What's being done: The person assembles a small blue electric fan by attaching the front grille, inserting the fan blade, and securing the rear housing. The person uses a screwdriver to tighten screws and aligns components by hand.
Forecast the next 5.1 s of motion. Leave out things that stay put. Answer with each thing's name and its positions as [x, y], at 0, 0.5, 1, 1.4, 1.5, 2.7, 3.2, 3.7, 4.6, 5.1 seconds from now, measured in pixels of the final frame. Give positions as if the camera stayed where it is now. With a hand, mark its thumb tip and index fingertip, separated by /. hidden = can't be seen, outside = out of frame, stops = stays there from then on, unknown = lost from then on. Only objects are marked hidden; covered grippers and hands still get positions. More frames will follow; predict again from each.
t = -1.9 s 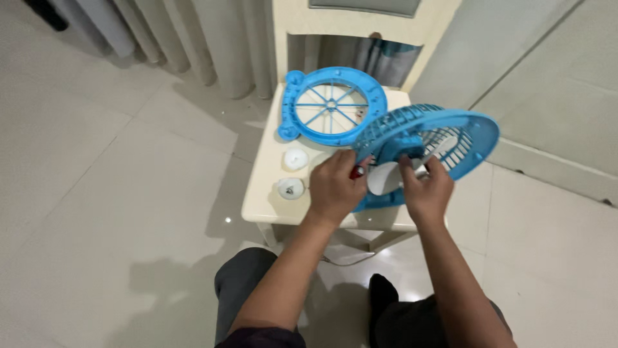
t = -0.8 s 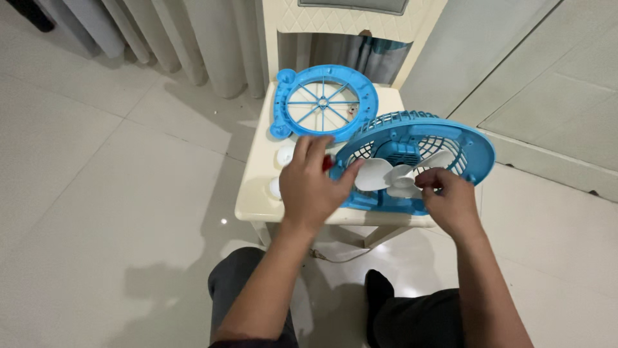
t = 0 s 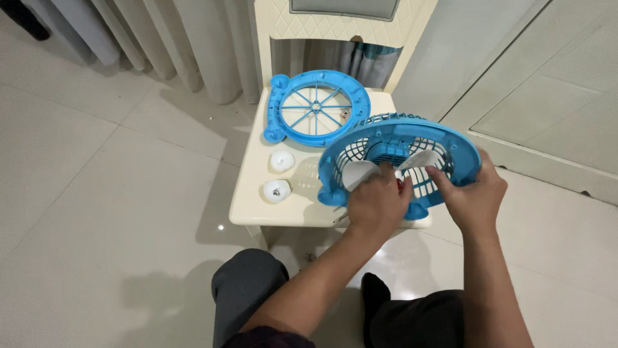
blue fan rear housing with cage: [399, 160] [389, 165] [390, 168] [398, 156] [397, 152] [403, 175] [405, 175] [409, 175] stops
white three-blade fan propeller: [390, 171] [379, 172] [382, 177] [385, 166] [384, 160] [392, 180] [387, 183] [389, 179] [392, 179] [395, 183]
red-handled screwdriver: [396, 186] [365, 176] [381, 188] [377, 181] [377, 179] [383, 187] [372, 183] [361, 188] [376, 185] [386, 186]
left hand: [409, 180]/[388, 176] [384, 165]/[383, 170] [394, 202]/[388, 149] [381, 178]/[396, 151] [383, 180]/[394, 153] [400, 200]/[387, 174] [408, 195]/[386, 177] [386, 169]/[387, 178] [406, 189]/[382, 189] [407, 202]/[387, 167]
right hand: [429, 166]/[461, 146] [440, 174]/[449, 168] [438, 175]/[447, 174] [438, 181]/[452, 177] [436, 182]/[454, 175] [447, 185]/[456, 164] [445, 213]/[455, 150] [446, 216]/[461, 158] [448, 215]/[458, 157] [448, 219]/[456, 152]

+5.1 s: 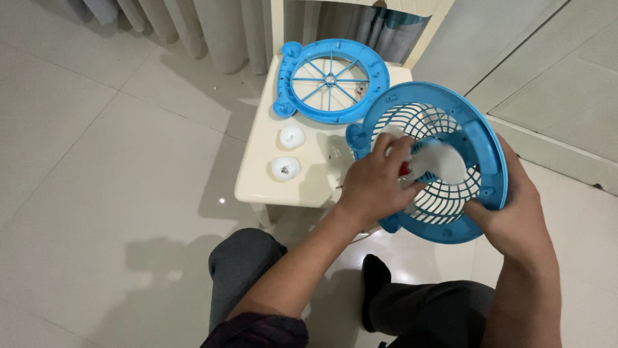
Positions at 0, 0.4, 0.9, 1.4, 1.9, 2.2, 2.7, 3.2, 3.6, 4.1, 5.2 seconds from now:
blue fan rear housing with cage: [432, 162] [424, 161] [422, 158] [430, 160] [425, 161] [443, 161] [460, 152] [448, 144] [441, 146] [441, 138] [447, 143]
white three-blade fan propeller: [413, 166] [406, 165] [400, 165] [412, 166] [405, 166] [421, 171] [448, 174] [438, 164] [438, 161] [436, 158] [430, 169]
red-handled screwdriver: [403, 169] [398, 160] [375, 159] [410, 183] [390, 159] [368, 139] [383, 155] [383, 163] [369, 162] [377, 173] [375, 175]
left hand: [424, 188]/[405, 148] [420, 169]/[399, 166] [401, 154]/[397, 171] [415, 182]/[421, 152] [416, 157]/[401, 172] [396, 136]/[368, 141] [412, 150]/[393, 149] [402, 149]/[386, 159] [396, 148]/[376, 155] [398, 159]/[383, 164] [395, 156]/[379, 168]
right hand: [469, 208]/[487, 134] [463, 206]/[480, 134] [463, 207]/[480, 133] [466, 204]/[487, 134] [468, 207]/[484, 134] [498, 193]/[500, 135] [484, 181]/[509, 174] [426, 174]/[438, 156] [459, 178]/[478, 169] [433, 157]/[433, 153] [438, 174]/[431, 159]

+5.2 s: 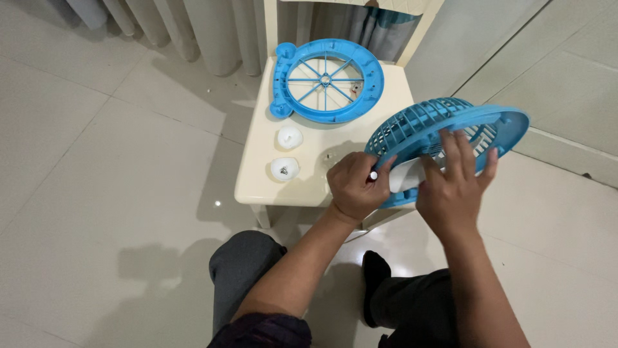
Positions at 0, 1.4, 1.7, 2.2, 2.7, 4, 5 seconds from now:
blue fan rear housing with cage: [440, 145] [429, 161] [428, 166] [431, 165] [436, 154] [433, 147] [433, 145]
white three-blade fan propeller: [425, 170] [436, 179] [434, 178] [431, 177] [429, 176] [420, 167] [422, 164]
red-handled screwdriver: [372, 177] [363, 157] [373, 156] [360, 146] hidden [325, 199] [321, 193]
left hand: [391, 158]/[376, 170] [394, 183]/[389, 126] [394, 157]/[394, 131] [396, 147]/[381, 123] [415, 191]/[414, 138] [400, 155]/[392, 134] [401, 150]/[392, 128]
right hand: [432, 175]/[426, 160] [420, 179]/[429, 156] [417, 181]/[431, 156] [419, 191]/[428, 171] [430, 167]/[418, 164] [410, 181]/[427, 169] [403, 195]/[408, 196]

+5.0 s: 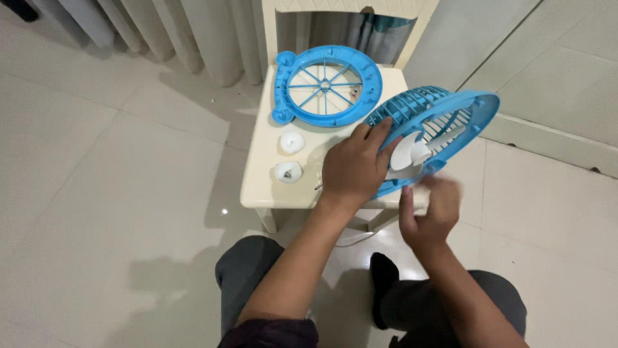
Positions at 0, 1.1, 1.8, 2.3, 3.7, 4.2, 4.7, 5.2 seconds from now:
red-handled screwdriver: [320, 187] [315, 180] [318, 181] [319, 182] [315, 175] [317, 177] hidden hidden
left hand: [395, 142]/[386, 120] [394, 138]/[386, 118] [398, 137]/[390, 118] [399, 138]/[392, 119] [397, 137]/[389, 119] [401, 139]/[394, 121] [392, 147]/[395, 130] [392, 162]/[392, 152]
right hand: [400, 187]/[406, 188] [396, 197]/[404, 195] [376, 200]/[387, 194] [380, 204]/[384, 199] [391, 197]/[405, 181] [410, 159]/[440, 151] [446, 174]/[435, 172] [416, 164]/[436, 157]

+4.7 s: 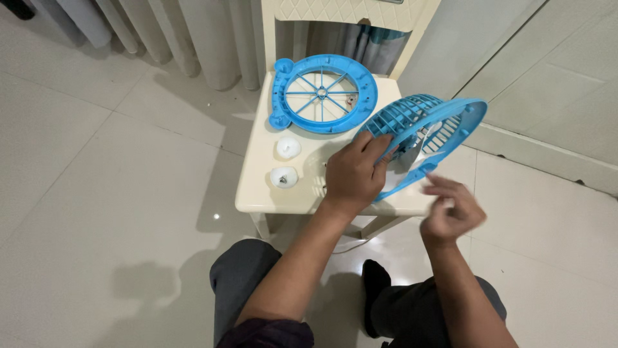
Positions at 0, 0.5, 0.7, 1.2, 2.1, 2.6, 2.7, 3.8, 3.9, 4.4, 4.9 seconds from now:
blue fan rear housing with cage: [418, 141] [427, 149] [431, 155] [422, 149] [435, 156] [418, 169] [418, 169] [407, 172] [404, 171] stops
white three-blade fan propeller: [412, 155] [419, 168] [418, 176] [412, 168] [412, 173] [398, 177] [401, 176] [410, 163] [407, 160] [412, 162] [405, 160]
left hand: [388, 153]/[391, 137] [388, 168]/[387, 159] [388, 160]/[381, 159] [384, 164]/[382, 157] [390, 140]/[377, 136] [388, 164]/[372, 149] [397, 181]/[383, 161] [406, 172]/[407, 166] [403, 165]/[403, 159] [411, 159]/[406, 142] [394, 176]/[398, 151]
right hand: [439, 181]/[428, 178] [410, 171]/[430, 164] [415, 184]/[415, 171] [434, 172]/[416, 179] [399, 183]/[420, 161] [400, 194]/[404, 180] [402, 196]/[402, 181] [448, 174]/[447, 178] [447, 176]/[441, 176] [444, 180]/[452, 183] [441, 179]/[445, 170]

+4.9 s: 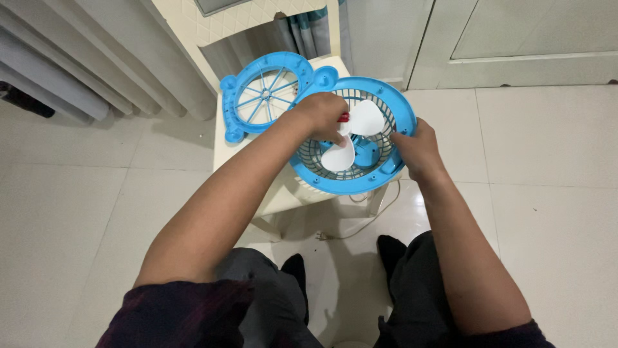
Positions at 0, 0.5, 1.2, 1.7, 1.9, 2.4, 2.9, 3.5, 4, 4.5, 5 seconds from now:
blue fan rear housing with cage: [351, 135] [355, 130] [351, 134] [350, 136] [352, 137] [352, 139] [351, 137] [352, 137] [353, 143] [344, 154] [337, 153]
white three-blade fan propeller: [346, 129] [348, 122] [348, 130] [345, 130] [346, 134] [347, 131] [346, 129] [342, 132] [343, 139] [321, 162] [317, 162]
red-handled screwdriver: [343, 118] [337, 108] [357, 111] [342, 122] [348, 128] [341, 123] [336, 120] [326, 112] [338, 149] [316, 188] [309, 181]
left hand: [339, 147]/[337, 122] [356, 123]/[336, 118] [357, 135]/[352, 120] [329, 136]/[339, 126] [333, 139]/[345, 130] [348, 150]/[340, 128] [356, 134]/[331, 131] [345, 126]/[328, 119] [332, 153]/[343, 136] [314, 171]/[325, 153] [329, 172]/[308, 156]
right hand: [391, 135]/[395, 123] [396, 131]/[408, 122] [393, 135]/[404, 129] [392, 134]/[403, 124] [391, 135]/[403, 125] [396, 135]/[405, 125] [395, 134]/[409, 126] [395, 135]/[409, 128] [387, 141]/[394, 128] [409, 161]/[374, 125] [357, 171]/[367, 120]

